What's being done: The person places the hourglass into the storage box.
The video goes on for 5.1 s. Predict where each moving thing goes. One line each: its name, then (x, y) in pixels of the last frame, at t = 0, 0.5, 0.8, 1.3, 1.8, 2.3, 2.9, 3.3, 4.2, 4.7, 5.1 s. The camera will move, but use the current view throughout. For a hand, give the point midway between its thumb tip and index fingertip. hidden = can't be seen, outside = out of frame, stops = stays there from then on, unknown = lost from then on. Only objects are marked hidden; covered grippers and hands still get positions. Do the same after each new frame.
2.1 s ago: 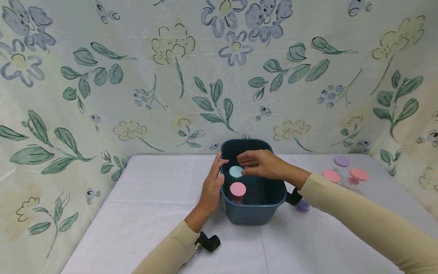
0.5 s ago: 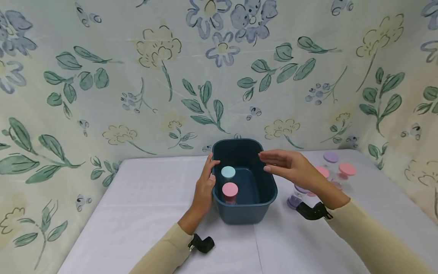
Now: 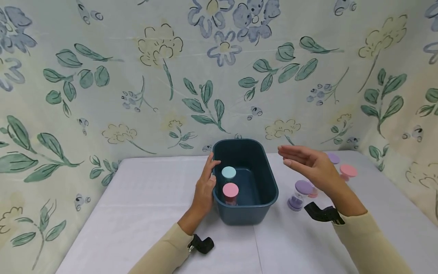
right hand: (288, 156) (313, 153) (318, 154) (331, 151) (346, 149) (356, 152) (358, 158) (354, 165) (350, 171) stops

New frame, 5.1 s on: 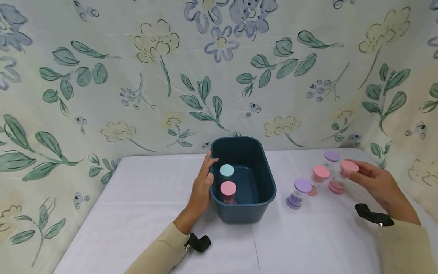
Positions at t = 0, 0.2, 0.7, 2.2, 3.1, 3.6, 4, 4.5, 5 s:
pink hourglass: (343, 176) (344, 175) (346, 169) (342, 157) (322, 153) (303, 154) (287, 151) (266, 150) (251, 153)
right hand: (351, 167) (353, 167) (356, 161) (352, 147) (333, 141) (314, 142) (297, 138) (276, 138) (262, 141)

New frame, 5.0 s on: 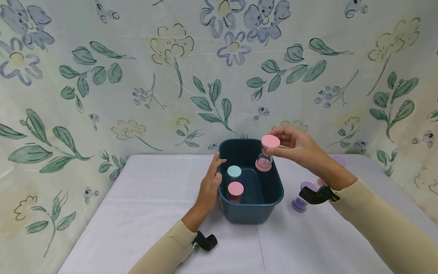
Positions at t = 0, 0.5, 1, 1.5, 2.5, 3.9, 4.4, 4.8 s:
pink hourglass: (267, 153) (262, 154) (255, 156) (250, 155) (240, 156) (236, 158) stops
right hand: (272, 144) (265, 146) (258, 148) (254, 148) (244, 150) (240, 156) (239, 158) (238, 159)

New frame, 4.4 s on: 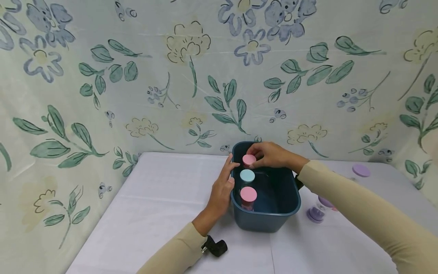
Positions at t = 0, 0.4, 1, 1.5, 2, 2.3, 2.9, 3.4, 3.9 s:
right hand: (252, 161) (252, 163) (251, 160) (251, 157) (255, 154) (262, 154) (277, 154) (290, 154) (300, 159)

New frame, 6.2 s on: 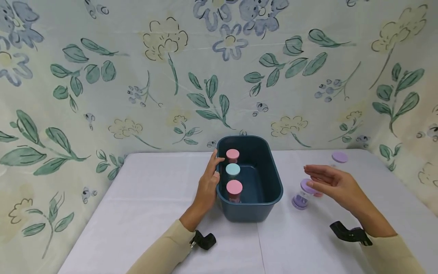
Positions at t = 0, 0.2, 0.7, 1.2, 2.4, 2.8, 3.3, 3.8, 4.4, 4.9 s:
purple hourglass: (304, 195) (304, 195) (304, 195) (304, 193) (303, 197) (301, 192) (300, 190) (302, 186) (300, 184) (304, 177)
right hand: (312, 176) (311, 177) (310, 180) (308, 184) (309, 189) (308, 184) (307, 182) (308, 177) (308, 175) (311, 166)

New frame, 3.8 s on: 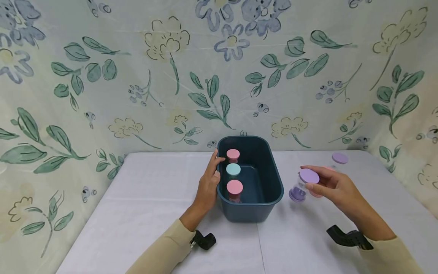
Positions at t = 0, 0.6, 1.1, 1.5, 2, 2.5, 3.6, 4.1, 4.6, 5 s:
purple hourglass: (303, 185) (301, 183) (306, 176) (305, 169) (297, 165) (278, 170) (270, 178) (263, 183) (257, 184) (254, 188)
right hand: (309, 177) (309, 175) (313, 166) (314, 159) (305, 155) (285, 160) (275, 170) (266, 174) (260, 178) (257, 181)

